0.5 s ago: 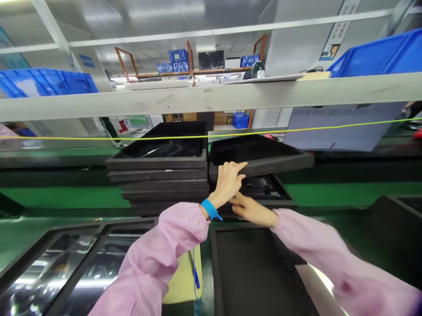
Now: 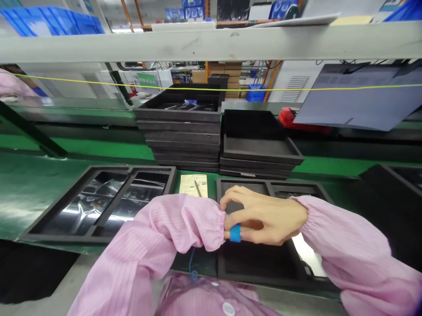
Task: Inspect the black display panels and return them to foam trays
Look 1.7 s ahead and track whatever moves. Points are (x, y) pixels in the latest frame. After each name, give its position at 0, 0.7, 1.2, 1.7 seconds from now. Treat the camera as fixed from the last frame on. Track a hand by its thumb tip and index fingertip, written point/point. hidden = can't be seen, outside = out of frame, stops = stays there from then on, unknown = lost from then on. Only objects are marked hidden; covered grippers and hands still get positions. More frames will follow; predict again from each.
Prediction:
right hand: (240, 229)/(229, 230) (223, 216)/(216, 204) (211, 220)/(208, 199) (212, 213)/(212, 212)

